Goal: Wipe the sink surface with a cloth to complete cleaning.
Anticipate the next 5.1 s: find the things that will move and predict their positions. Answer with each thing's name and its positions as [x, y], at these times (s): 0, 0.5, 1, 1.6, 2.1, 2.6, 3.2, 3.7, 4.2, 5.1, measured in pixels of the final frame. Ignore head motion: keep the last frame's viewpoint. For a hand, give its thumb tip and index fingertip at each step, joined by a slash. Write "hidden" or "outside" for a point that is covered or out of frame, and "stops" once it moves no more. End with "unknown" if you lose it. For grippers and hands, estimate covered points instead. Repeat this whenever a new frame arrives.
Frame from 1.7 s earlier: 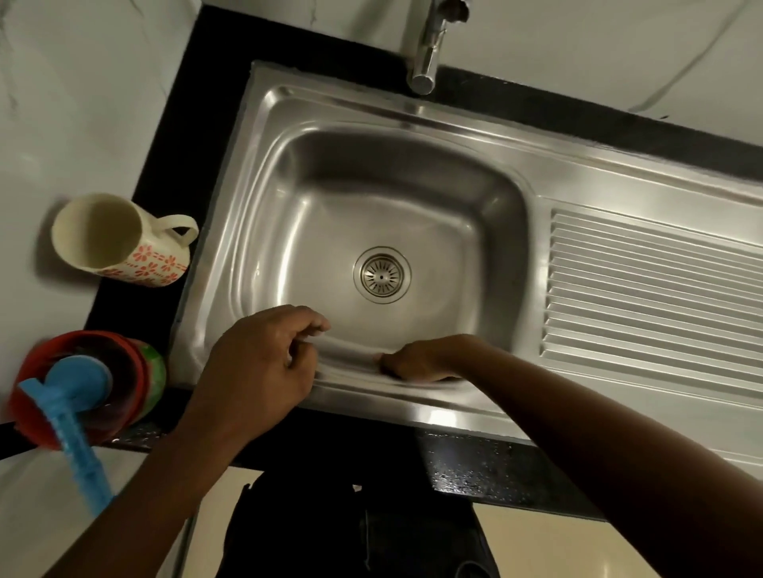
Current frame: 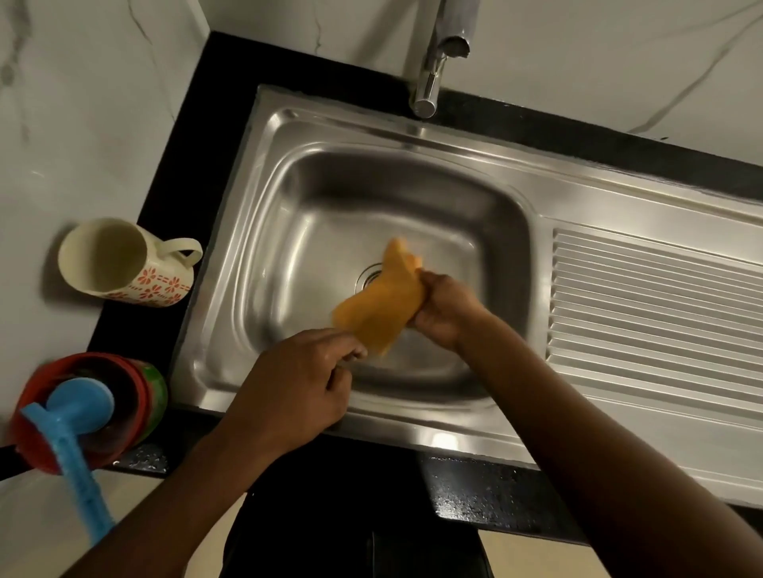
orange cleaning cloth: [383, 299] [373, 242] [365, 192] [283, 278] [393, 251] [482, 229] [313, 276] [401, 349] [409, 245] [375, 242]
left hand: [342, 366]/[364, 355] [317, 344]/[339, 331] [279, 363]/[300, 342] [294, 365]/[318, 353] [280, 356]/[308, 341] [275, 347]/[301, 331] [273, 363]/[301, 346] [295, 368]/[322, 355] [305, 375]/[337, 361] [319, 366]/[345, 354]

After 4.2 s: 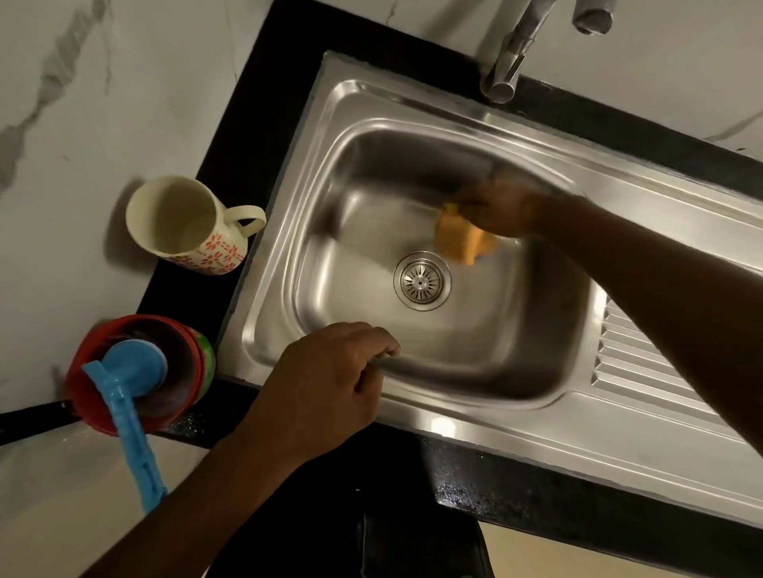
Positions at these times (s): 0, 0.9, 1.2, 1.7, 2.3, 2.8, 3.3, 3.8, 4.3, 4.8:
orange cleaning cloth: [463, 236] [419, 229] [485, 261] [454, 327] [408, 359] [483, 342] [486, 360] [419, 300] [299, 125] [258, 120]
left hand: [371, 360]/[398, 349] [379, 352]/[401, 342] [379, 356]/[406, 348] [361, 352]/[392, 339] [356, 372]/[382, 358] [450, 368]/[433, 315] [448, 376]/[460, 324] [376, 284]/[377, 258] [226, 154]/[212, 114] [192, 157]/[198, 133]
right hand: [462, 207]/[456, 199] [422, 262]/[404, 226] [480, 300]/[467, 263] [450, 338]/[456, 346] [403, 353]/[410, 364] [494, 345]/[475, 306] [494, 413]/[517, 241] [439, 298]/[438, 277] [305, 97]/[313, 88] [266, 96]/[294, 84]

